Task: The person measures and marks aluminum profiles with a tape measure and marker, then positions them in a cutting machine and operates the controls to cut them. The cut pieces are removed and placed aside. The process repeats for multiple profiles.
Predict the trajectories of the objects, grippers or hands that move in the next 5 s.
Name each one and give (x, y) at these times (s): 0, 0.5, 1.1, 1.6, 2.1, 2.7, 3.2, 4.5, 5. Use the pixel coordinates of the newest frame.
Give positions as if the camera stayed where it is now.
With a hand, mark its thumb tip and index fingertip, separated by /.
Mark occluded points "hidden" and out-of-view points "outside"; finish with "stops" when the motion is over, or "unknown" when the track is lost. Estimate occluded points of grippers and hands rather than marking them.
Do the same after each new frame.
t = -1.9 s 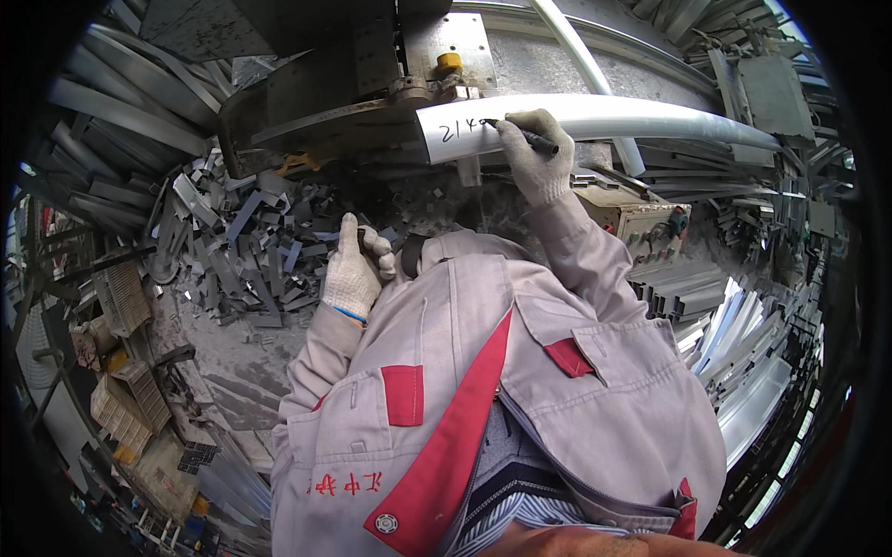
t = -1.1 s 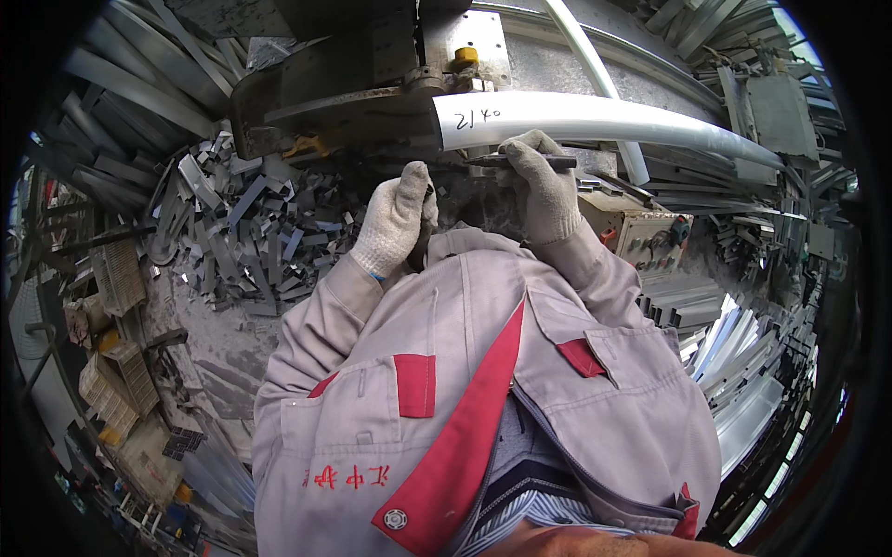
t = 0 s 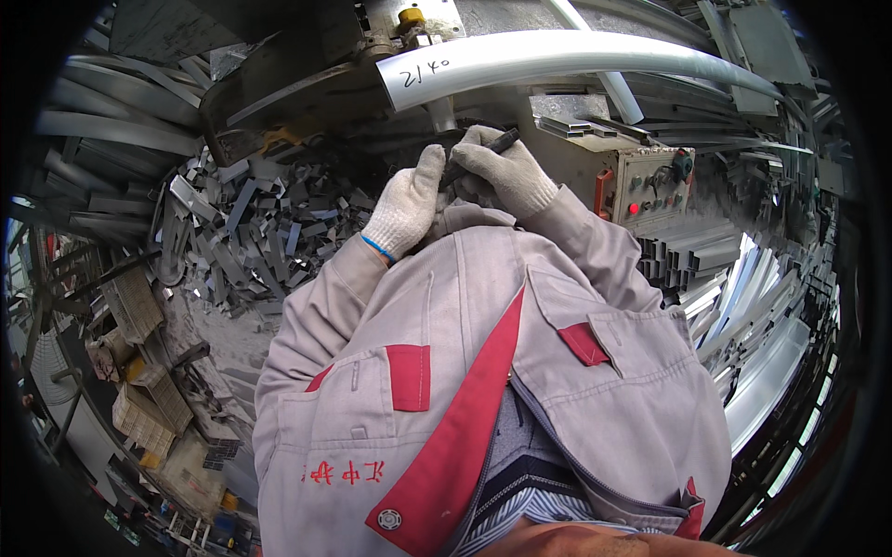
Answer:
black marker pen: (482, 155) (478, 160) (526, 196) hidden hidden hidden hidden hidden hidden
aluminum profile marked 2140: (599, 52) (599, 52) (599, 52) (599, 52) (660, 60) (708, 87) (558, 166) (225, 456) (202, 491)
left hand: (439, 145)/(450, 198) (446, 142)/(430, 188) (532, 148)/(489, 165) (551, 149)/(537, 132) (509, 85)/(532, 33) (535, 132)/(573, 64) (425, 232)/(428, 196) (395, 445)/(389, 450) (295, 474)/(290, 470)
right hand: (454, 149)/(460, 163) (513, 140)/(510, 144) (553, 204)/(540, 208) (663, 224)/(664, 232) (636, 197)/(648, 202) (711, 114)/(700, 108) (711, 115)/(684, 97) (209, 523)/(156, 504) (187, 489)/(164, 482)

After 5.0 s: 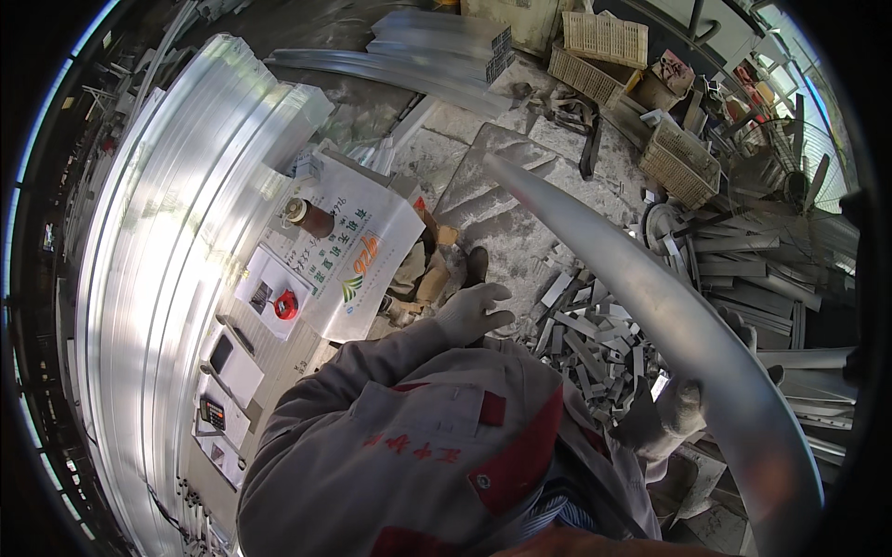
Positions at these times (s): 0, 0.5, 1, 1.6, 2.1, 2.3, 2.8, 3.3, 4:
aluminum profile marked 2140: (676, 320) (611, 130) (540, 59) (493, 29) (403, 42) (387, 55) (366, 68) (371, 84) (397, 113)
left hand: (508, 317)/(506, 293) (498, 64)/(534, 79) (451, 20)/(472, 23) (438, 0)/(446, 6) (395, 15)/(400, 23) (368, 23)/(375, 32) (337, 39)/(343, 48) (347, 51)/(349, 58) (373, 71)/(373, 80)
right hand: (705, 359)/(732, 325) (656, 106)/(668, 89) (597, 47)/(604, 40) outside (533, 34)/(530, 22) (511, 38)/(510, 28) (449, 29)/(453, 24) (424, 58)/(430, 50) (433, 86)/(436, 80)

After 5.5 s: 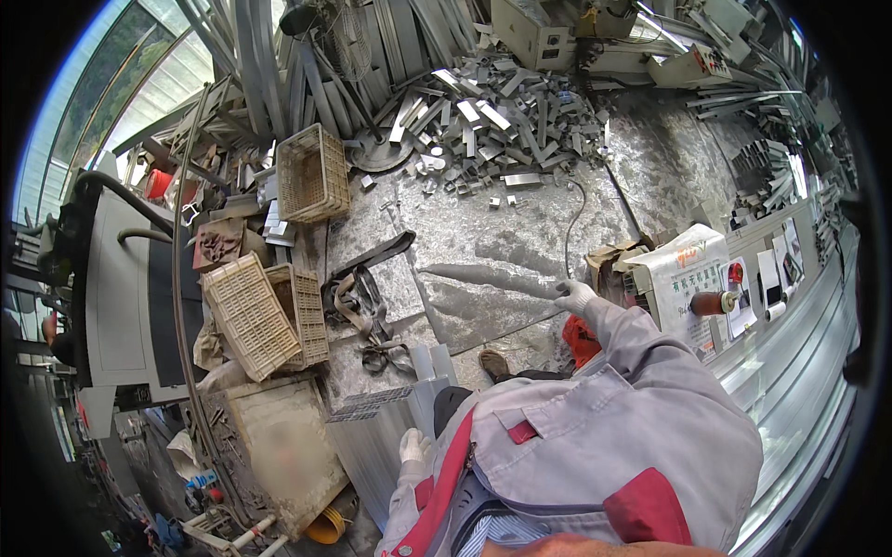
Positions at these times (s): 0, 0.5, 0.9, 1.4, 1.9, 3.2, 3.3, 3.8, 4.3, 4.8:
left hand: (414, 430)/(415, 429) (404, 320)/(403, 321) (413, 234)/(410, 239) (512, 156)/(504, 160) (596, 120)/(588, 123) (714, 69)/(709, 66) (711, 70)/(708, 67) (707, 56)/(700, 49) (705, 61)/(693, 54) (721, 51)/(711, 46)
right hand: (554, 304)/(558, 290) (584, 311)/(592, 305) (598, 275)/(604, 273) (659, 193)/(662, 194) (703, 211)/(706, 214) (779, 195)/(779, 201) (777, 191)/(777, 195) (764, 162)/(764, 165) (763, 131)/(762, 135) (777, 117)/(777, 120)

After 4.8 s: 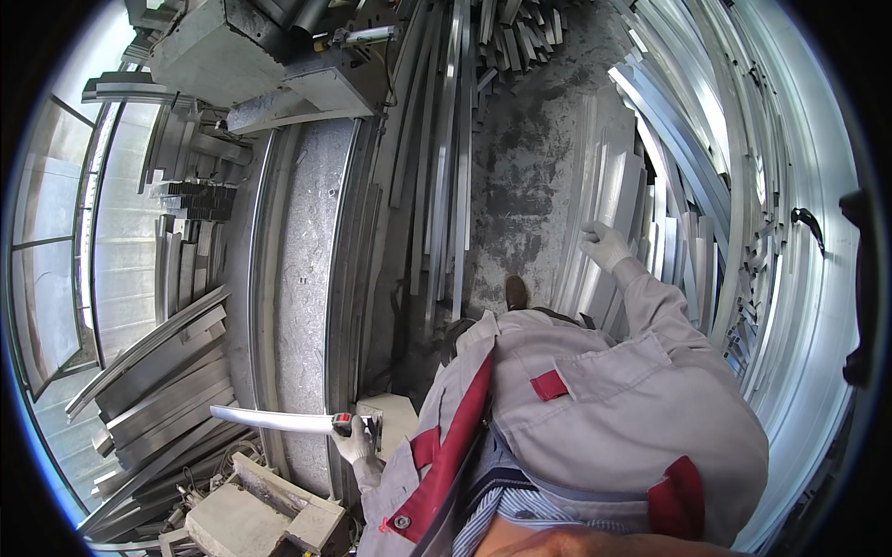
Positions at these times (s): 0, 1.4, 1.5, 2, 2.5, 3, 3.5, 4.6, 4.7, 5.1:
green and red tape measure: (343, 423) outside outside outside outside outside outside outside outside outside
left hand: (358, 418)/(342, 419) (485, 16)/(471, 17) (489, 9)/(474, 13) outside outside outside outside (395, 17)/(398, 25) (395, 19)/(397, 29) (392, 23)/(390, 34)
right hand: (582, 246)/(584, 230) (483, 0)/(479, 1) outside outside outside outside outside outside/(398, 6) outside outside

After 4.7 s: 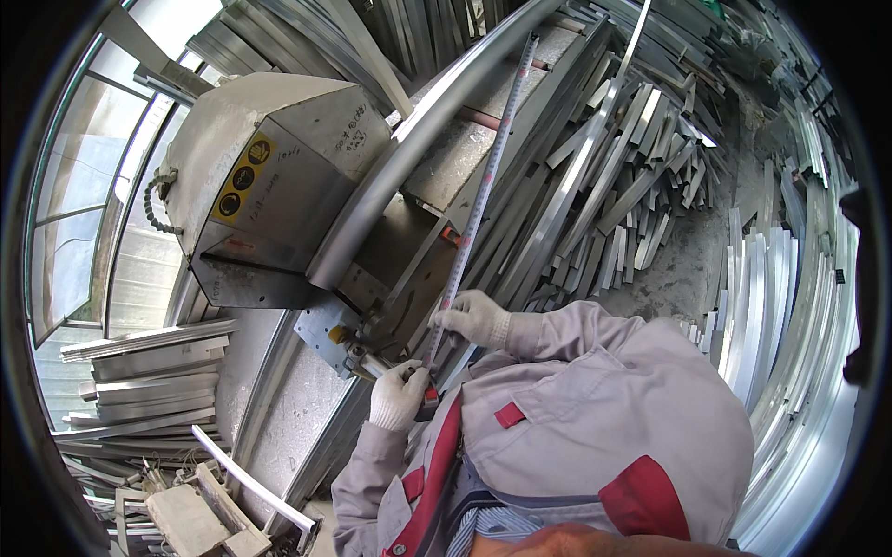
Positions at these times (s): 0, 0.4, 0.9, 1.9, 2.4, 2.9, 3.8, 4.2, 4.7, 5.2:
green and red tape measure: (425, 390) (414, 413) (477, 296) (422, 395) (415, 389) (395, 380) (318, 335) (317, 326) (319, 323) (324, 342)
left hand: (421, 375)/(422, 375) (408, 405)/(405, 403) (473, 274)/(477, 283) (409, 391)/(405, 388) (404, 381)/(403, 377) (383, 373)/(381, 370) (314, 311)/(312, 314) (312, 304)/(311, 305) (314, 301)/(312, 300) (325, 316)/(325, 316)
right hand: (442, 308)/(438, 317) (561, 111)/(551, 114) (511, 175)/(499, 178) (545, 47)/(541, 52) (545, 45)/(544, 50) (536, 49)/(533, 56) (602, 260)/(601, 262) (616, 295)/(615, 296) (616, 299)/(614, 297) (590, 266)/(589, 257)

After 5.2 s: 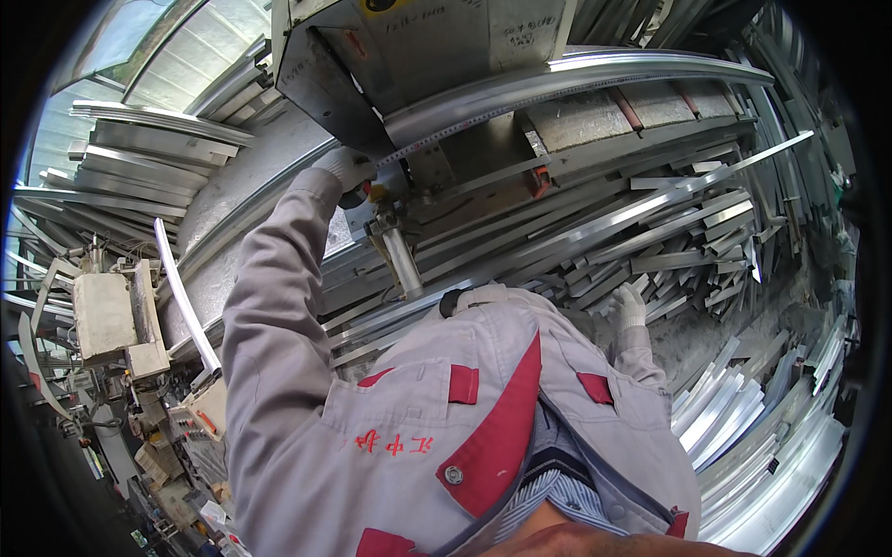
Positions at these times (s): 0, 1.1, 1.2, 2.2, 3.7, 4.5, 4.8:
black marker pen: hidden hidden hidden hidden hidden (373, 364) (384, 346)
green and red tape measure: (355, 194) (512, 326) (512, 327) (408, 420) (394, 393) (403, 403) (401, 397)
long unmarked aluminum profile: (585, 72) (585, 72) (585, 72) (597, 68) (499, 199) stops
left hand: (374, 170)/(371, 170) (529, 300)/(528, 312) (531, 299)/(529, 310) (383, 402)/(399, 393) (364, 376)/(382, 360) (399, 380)/(367, 344) (387, 372)/(386, 359)
right hand: (620, 288)/(622, 280) (682, 187)/(674, 180) (667, 196)/(659, 189) (479, 73)/(478, 80) (424, 318)/(418, 296) (368, 355)/(367, 348) (381, 321)/(386, 319)

